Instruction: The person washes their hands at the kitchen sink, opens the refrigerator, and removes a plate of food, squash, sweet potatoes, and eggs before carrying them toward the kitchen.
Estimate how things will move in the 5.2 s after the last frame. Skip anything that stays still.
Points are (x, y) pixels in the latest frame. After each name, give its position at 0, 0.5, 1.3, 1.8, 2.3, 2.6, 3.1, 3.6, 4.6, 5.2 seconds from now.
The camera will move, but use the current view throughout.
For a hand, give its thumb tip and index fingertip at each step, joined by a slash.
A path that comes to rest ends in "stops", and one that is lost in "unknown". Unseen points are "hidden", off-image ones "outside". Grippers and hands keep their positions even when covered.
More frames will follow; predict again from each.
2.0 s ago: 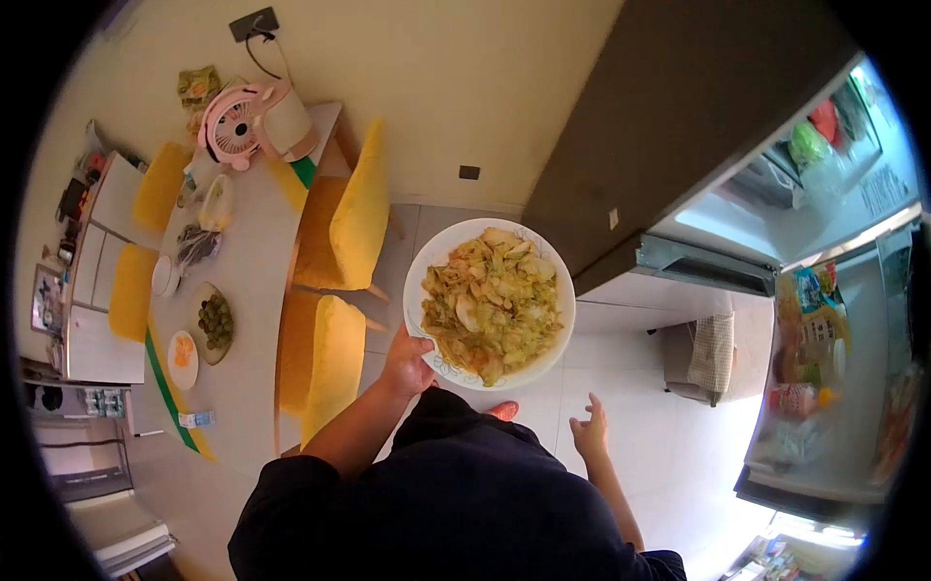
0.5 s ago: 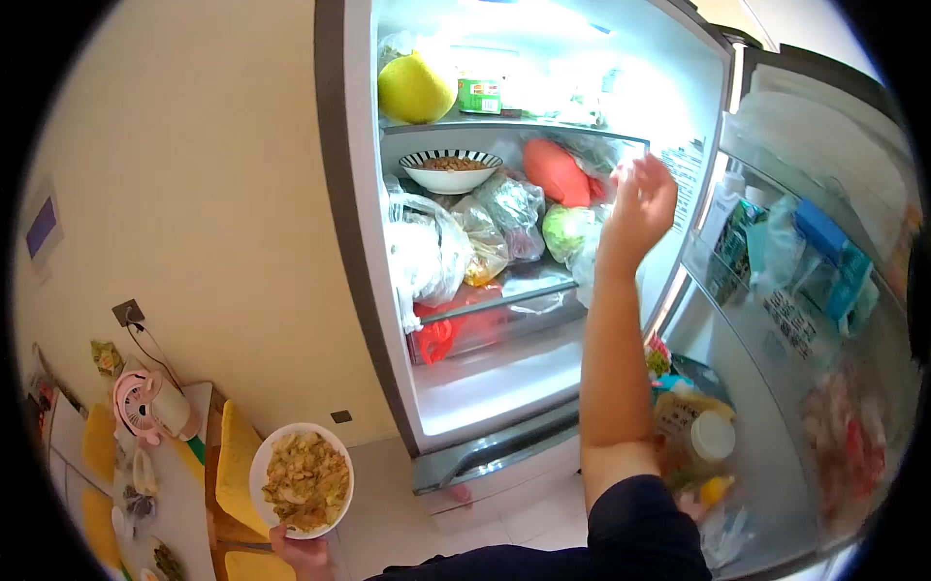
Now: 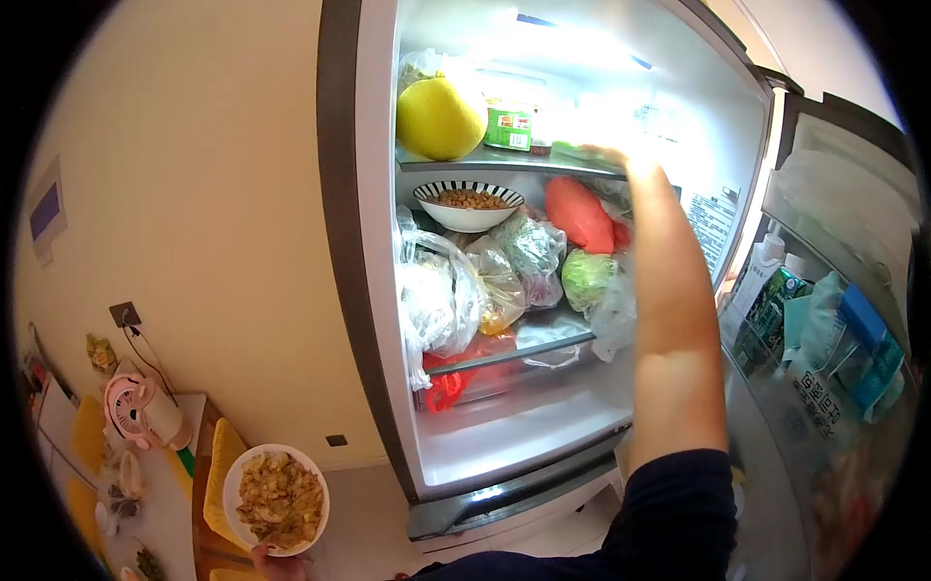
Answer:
tub with green label: (508, 125) (508, 125) (508, 125) (544, 128) (559, 127) (556, 129) (578, 101) (566, 105) (548, 105) (512, 128)
left hand: (258, 541)/(254, 518) (264, 523)/(261, 500) (253, 531)/(248, 508) (257, 534)/(254, 512) (256, 528)/(253, 504) (256, 533)/(251, 507) (254, 533)/(249, 511) (255, 538)/(250, 514) (252, 546)/(245, 520) (254, 533)/(248, 509)
right hand: (588, 127)/(597, 119) (602, 148)/(601, 129) (570, 109)/(588, 87) (535, 117)/(548, 103) (555, 129)/(566, 108) (553, 134)/(562, 111) (579, 97)/(611, 72) (572, 100)/(601, 88) (546, 105)/(562, 95) (560, 108)/(556, 102)

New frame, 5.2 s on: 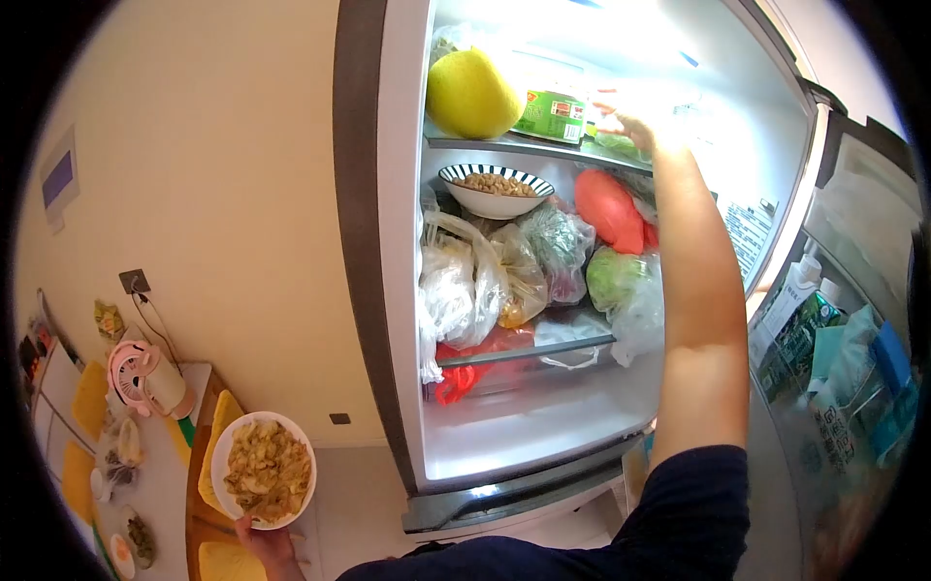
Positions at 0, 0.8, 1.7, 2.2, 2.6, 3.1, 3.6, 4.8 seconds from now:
white plate of cooked cabbage: (263, 471) (253, 470) (264, 512) (196, 537) (219, 531) outside outside (272, 565)
white bowl of orange-brown food: hidden hidden (667, 107) (111, 530) (235, 440) (214, 454) (220, 476) (150, 507)
left hand: (245, 515)/(242, 489) (241, 518)/(237, 492) (243, 555)/(242, 524) (183, 567)/(188, 542) (217, 575)/(209, 549) outside outside outside/(240, 557)
right hand: (599, 97)/(595, 91) (581, 98)/(587, 94) (687, 119)/(708, 110) (886, 404)/(901, 280) (432, 419)/(420, 388) (240, 464)/(235, 453) (238, 487)/(234, 476) outside/(432, 574)

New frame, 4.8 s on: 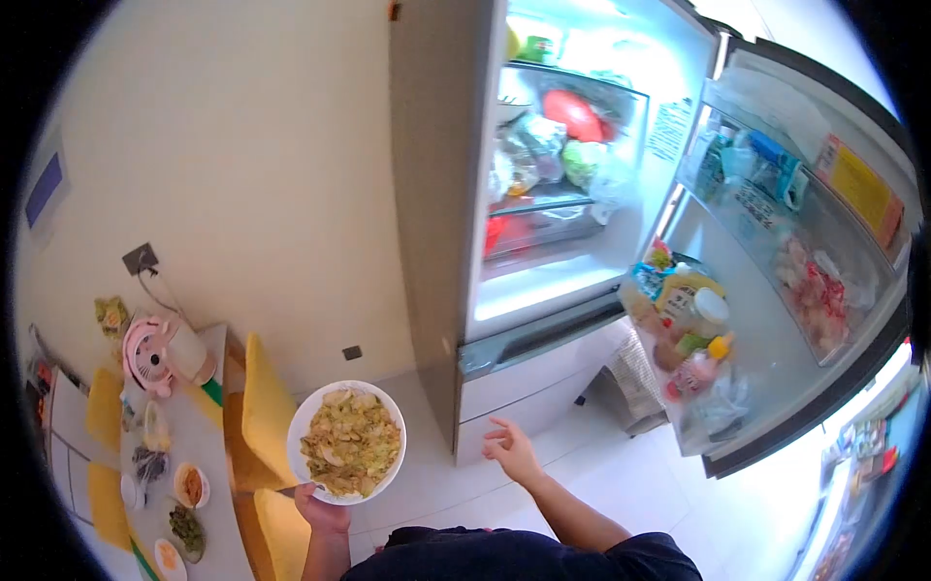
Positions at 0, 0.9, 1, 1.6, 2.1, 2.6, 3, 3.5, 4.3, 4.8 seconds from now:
white plate of cooked cabbage: (348, 443) (336, 338) (335, 338) (352, 332) (339, 343) (339, 340) (341, 337) (333, 342) (343, 297) (349, 293)
tub with green label: (537, 48) (537, 48) (530, 50) (582, 29) (545, 25) (535, 39) (521, 47) (532, 47) stops
green bottle with green cap: hidden hidden hidden (545, 55) (545, 55) (545, 55) (545, 55) (553, 42) (565, 21) (609, 267)
left hand: (310, 484)/(313, 449) (307, 372)/(307, 351) (310, 376)/(307, 358) (339, 366)/(329, 352) (329, 380)/(318, 373) (333, 381)/(335, 367) (334, 369)/(320, 369) (328, 374)/(316, 378) (330, 337)/(321, 316) (316, 307)/(322, 301)
right hand: (487, 445)/(491, 420) (541, 47)/(554, 23) (520, 43)/(528, 25) (574, 21)/(578, 9) (534, 23)/(537, 8) (521, 35)/(535, 26) (521, 35)/(534, 23) (551, 66)/(549, 57) (567, 29)/(568, 19) (615, 261)/(623, 248)

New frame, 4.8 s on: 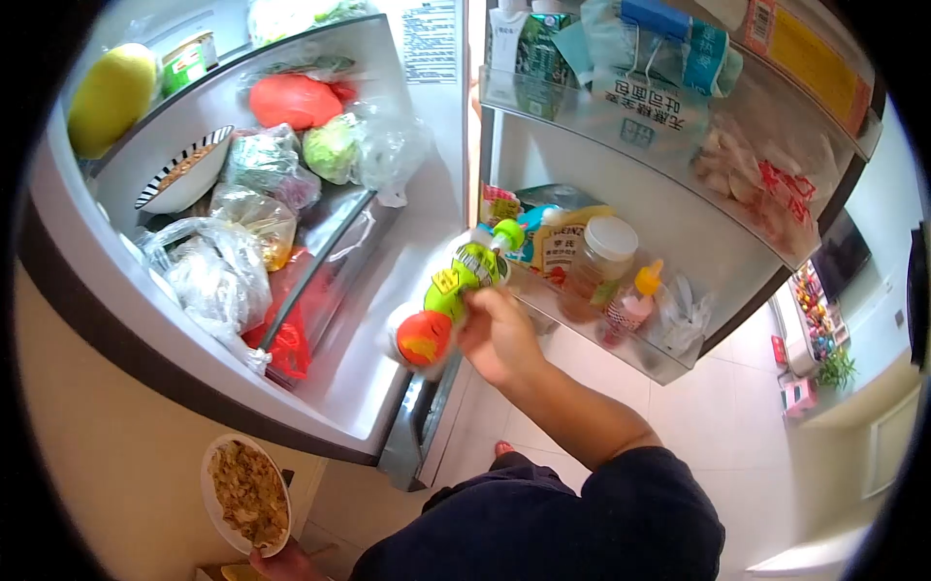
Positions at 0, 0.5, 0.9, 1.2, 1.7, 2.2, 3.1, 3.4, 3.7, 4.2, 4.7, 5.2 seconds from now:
white plate of cooked cabbage: (246, 495) (253, 491) (249, 490) (251, 489) (253, 492) (258, 495) (265, 488) (265, 489) (264, 491) (268, 492) (271, 483) (271, 485)
green bottle with green cap: (458, 288) (661, 350) (744, 327) (706, 328) stops
clear jar with white lid: (596, 267) (596, 267) (596, 267) (596, 267) (596, 267) (596, 267) (577, 253) (594, 255) stops
pink squeeze bottle with yellow cap: (628, 306) (628, 306) (628, 306) (628, 306) (628, 306) (628, 306) (628, 306) (628, 306) (617, 309) (629, 269) (625, 267) (639, 248)
left hand: (248, 544)/(239, 522) (270, 545)/(246, 513) (251, 532)/(246, 511) (252, 536)/(248, 515) (252, 541)/(247, 522) (258, 547)/(254, 524) (264, 537)/(259, 517) (264, 536)/(258, 517) (263, 541)/(258, 520) (267, 543)/(261, 521) (268, 534)/(262, 512) (269, 535)/(266, 514)
right hand: (469, 291)/(465, 261) (660, 359)/(665, 346) (739, 333)/(750, 329) (696, 339)/(711, 332) (700, 348)/(712, 341) (599, 307)/(623, 253) (561, 264)/(578, 210) (602, 269)/(626, 212) (638, 294)/(641, 264) (647, 252)/(653, 225) (641, 246)/(637, 224) (640, 276)/(640, 258)

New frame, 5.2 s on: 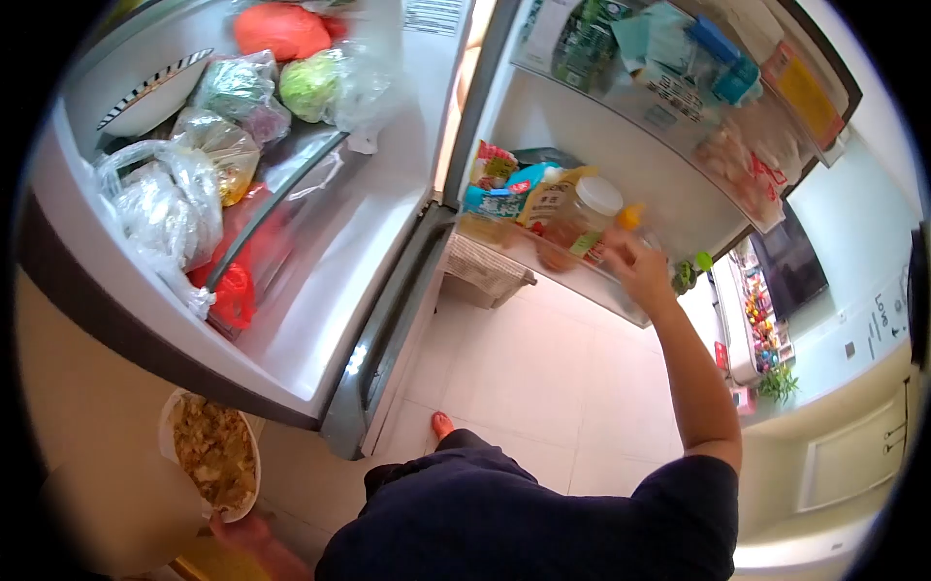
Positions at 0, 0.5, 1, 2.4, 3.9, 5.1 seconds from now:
white plate of cooked cabbage: (211, 453) (201, 463) (206, 480) (249, 523) (266, 513) (259, 529)
small white bottle: hidden outside outside outside (642, 251) (633, 282)
left hand: (211, 511)/(207, 486) (211, 523)/(195, 490) (223, 538)/(206, 515) (296, 559)/(278, 555) (289, 574)/(269, 547) outside/(250, 559)
right hand: (613, 258)/(615, 241) (615, 256)/(612, 244) outside unknown

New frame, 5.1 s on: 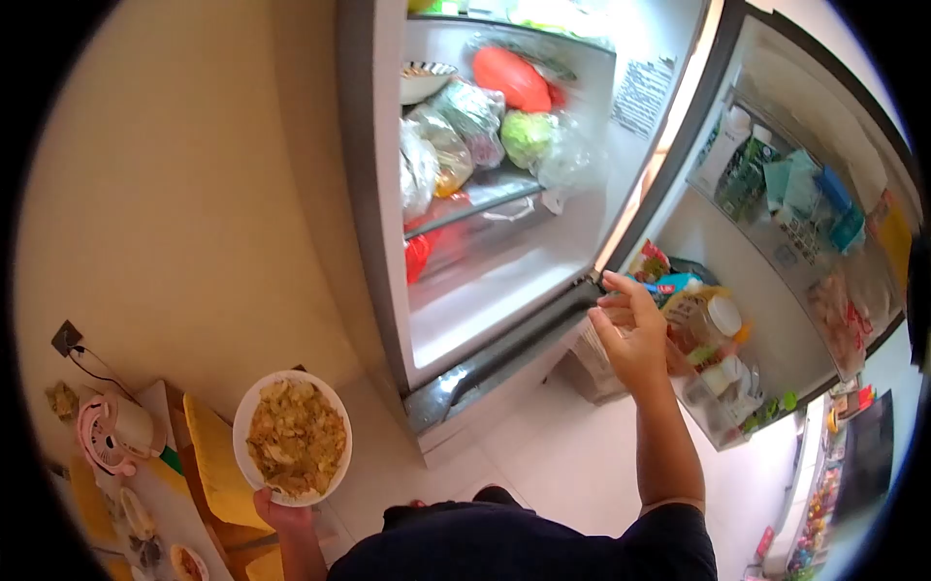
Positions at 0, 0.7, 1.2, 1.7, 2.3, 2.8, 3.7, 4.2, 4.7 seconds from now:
white plate of cooked cabbage: (292, 437) (292, 450) (278, 456) (280, 449) (285, 463) (272, 450) (260, 431) (272, 433) (281, 466)
clear bag of green vegetables: (560, 15) (546, 13) outside (535, 7) (518, 10) stops
bag of green onions: (538, 58) (538, 58) (538, 58) (538, 58) (538, 58) (550, 64) (558, 85) outside outside
left hand: (264, 490)/(261, 451) (302, 506)/(287, 492) (294, 515)/(279, 503) (292, 504)/(277, 494) (302, 514)/(285, 501) (283, 504)/(267, 487) (265, 486)/(249, 469) (276, 489)/(261, 470) (299, 518)/(281, 503)
right hand: (598, 313)/(609, 277) (539, 17)/(534, 3) outside outside outside (549, 66)/(554, 58) (620, 118)/(615, 89) (618, 23)/(626, 8) (564, 17)/(547, 3)

